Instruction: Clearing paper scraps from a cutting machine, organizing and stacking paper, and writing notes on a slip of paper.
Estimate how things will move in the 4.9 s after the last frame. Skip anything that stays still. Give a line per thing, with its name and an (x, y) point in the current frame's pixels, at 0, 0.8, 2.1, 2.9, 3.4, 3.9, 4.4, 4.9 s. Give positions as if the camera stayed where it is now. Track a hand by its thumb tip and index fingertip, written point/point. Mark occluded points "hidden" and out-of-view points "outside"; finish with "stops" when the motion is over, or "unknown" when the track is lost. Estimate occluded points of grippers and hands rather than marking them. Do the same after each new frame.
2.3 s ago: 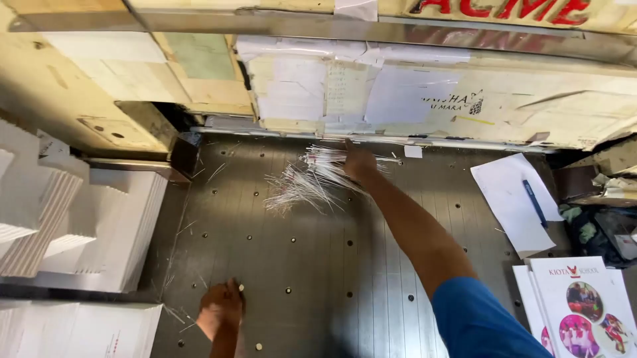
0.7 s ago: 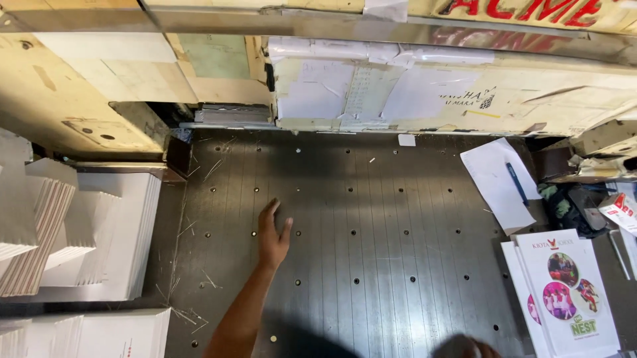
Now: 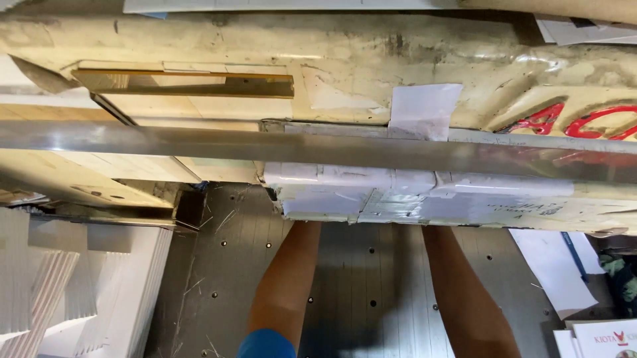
left hand: (320, 186)/(318, 181) outside outside outside outside outside outside outside
right hand: (420, 213)/(425, 213) (341, 326)/(329, 308) outside outside outside outside outside outside

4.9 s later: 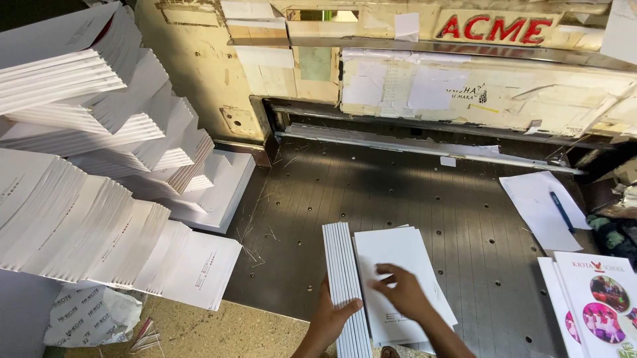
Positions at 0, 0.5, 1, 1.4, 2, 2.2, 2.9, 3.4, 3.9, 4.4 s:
right hand: (372, 282)/(377, 268) (427, 261)/(432, 276) (378, 281)/(373, 289) (402, 272)/(413, 257) (428, 257)/(425, 261) (365, 282)/(364, 281) (403, 270)/(409, 262) (398, 278)/(398, 284) (342, 291)/(346, 282) (429, 268)/(427, 264)

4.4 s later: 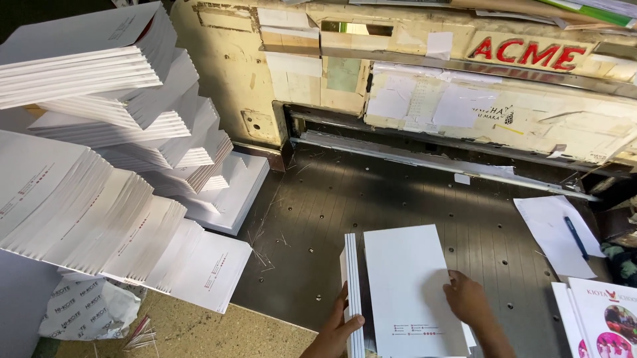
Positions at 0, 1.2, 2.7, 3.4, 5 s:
stack of Kiota School booklets: (353, 293) (353, 292) (429, 283) (432, 322) (423, 290)
left hand: (362, 314)/(346, 284) (360, 314)/(347, 285) (587, 332)/(570, 290) (404, 285)/(382, 287) (379, 313)/(354, 274)
right hand: (442, 285)/(440, 281) (354, 301)/(356, 297) outside outside (453, 311)/(456, 272)

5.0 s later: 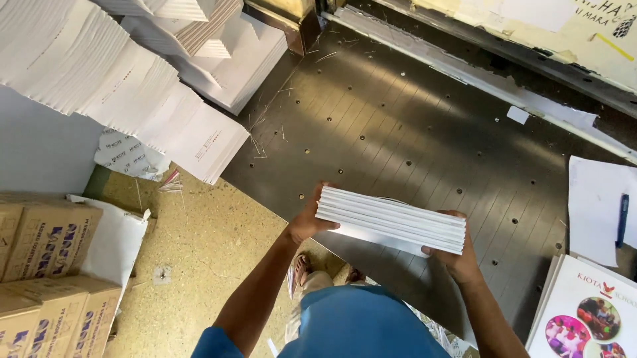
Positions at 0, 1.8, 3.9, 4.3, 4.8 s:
stack of Kiota School booklets: (390, 221) (48, 31) hidden hidden hidden
uneven stack of Kiota School booklets: (587, 318) hidden (578, 338) (598, 345) outside
left hand: (344, 228)/(335, 185) outside unknown
right hand: (422, 250)/(444, 216) (231, 74)/(226, 59) outside outside outside

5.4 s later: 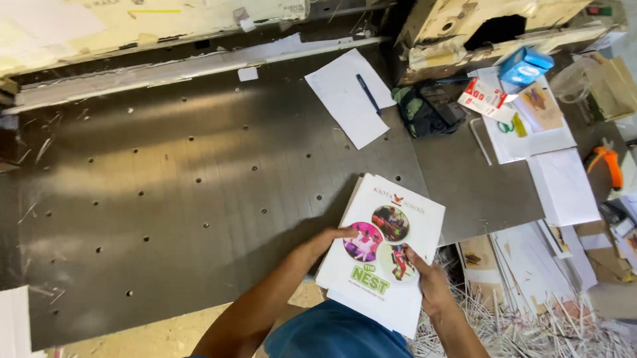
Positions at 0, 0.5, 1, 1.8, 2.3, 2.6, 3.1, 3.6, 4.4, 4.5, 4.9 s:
uneven stack of Kiota School booklets: (383, 251) (227, 241) (206, 276) (198, 285) (198, 285) (194, 289) (198, 288) (197, 288) (185, 290) (186, 293) (189, 288)
left hand: (358, 236)/(365, 243) (242, 264)/(197, 255) (223, 276)/(160, 272) (220, 288)/(180, 264) (217, 288)/(184, 265) (216, 288)/(180, 267) (218, 285)/(183, 264) (214, 293)/(181, 268) (204, 300)/(177, 270) (203, 299)/(174, 270) (206, 301)/(181, 270)
right hand: (404, 255)/(397, 254) (257, 232)/(252, 219) (201, 271)/(213, 241) (286, 222)/(285, 204) (212, 273)/(221, 251) (268, 219)/(265, 215) (222, 266)/(231, 248) (225, 259)/(230, 237) (212, 266)/(226, 240) (215, 268)/(226, 249) (279, 215)/(289, 215)

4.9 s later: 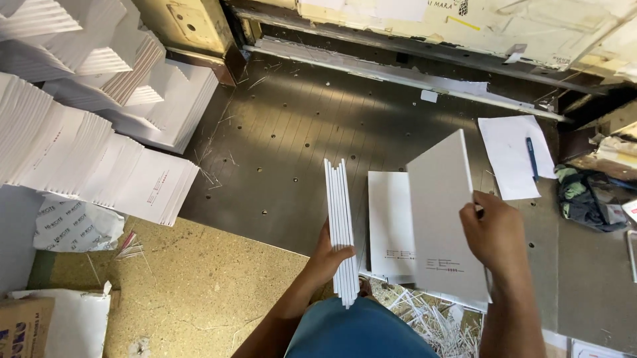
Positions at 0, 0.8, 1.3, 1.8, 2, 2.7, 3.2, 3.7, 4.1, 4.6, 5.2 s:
uneven stack of Kiota School booklets: (340, 232) (341, 232) (338, 234) (341, 229) (337, 229) (339, 228) (340, 227) (334, 225) (337, 222) (342, 212) (411, 224)
left hand: (356, 248)/(335, 215) (358, 247)/(331, 213) (356, 243)/(331, 213) (353, 241)/(338, 209) (352, 238)/(335, 209) (354, 240)/(334, 213) (350, 241)/(333, 214) (347, 246)/(334, 219) (353, 243)/(340, 217) (363, 271)/(344, 221) (360, 215)/(364, 208)
right hand: (463, 210)/(473, 214) (435, 220)/(440, 211) (410, 223)/(404, 222) (343, 231)/(350, 220) (387, 226)/(383, 220) (364, 230)/(361, 226) (368, 222)/(376, 211) (423, 222)/(416, 216) (359, 226)/(361, 227) (360, 220)/(375, 209) (466, 227)/(470, 218)

